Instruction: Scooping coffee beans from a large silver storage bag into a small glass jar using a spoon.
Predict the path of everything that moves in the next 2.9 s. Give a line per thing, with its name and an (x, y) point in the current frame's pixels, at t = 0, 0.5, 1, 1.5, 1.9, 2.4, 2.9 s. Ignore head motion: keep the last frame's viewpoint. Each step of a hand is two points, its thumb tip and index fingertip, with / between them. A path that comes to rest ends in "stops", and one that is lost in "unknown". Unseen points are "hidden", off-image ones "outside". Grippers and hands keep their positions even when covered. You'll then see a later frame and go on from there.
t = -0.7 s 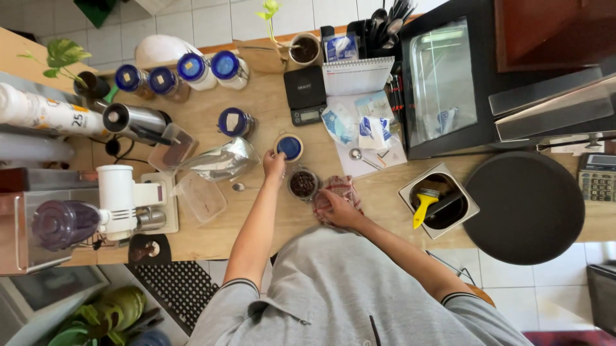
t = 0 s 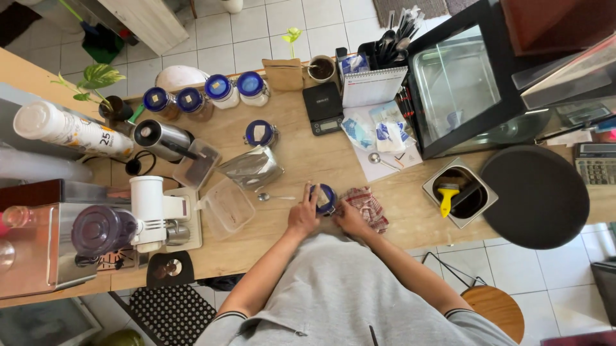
red and white checkered cloth: (366, 208) (366, 208) (366, 208) (366, 208) (367, 201) (346, 203) (334, 203)
left hand: (316, 216)/(317, 184) (332, 216)/(334, 186) (329, 215)/(331, 187) (328, 218)/(330, 184) (323, 219)/(330, 185) (320, 214)/(325, 189) (299, 207)/(300, 207)
right hand: (335, 219)/(336, 209) (335, 214)/(339, 207) (341, 215)/(342, 216) (335, 215)/(341, 220) (363, 221)/(373, 206) (323, 209)/(330, 199) (332, 203)/(326, 196)

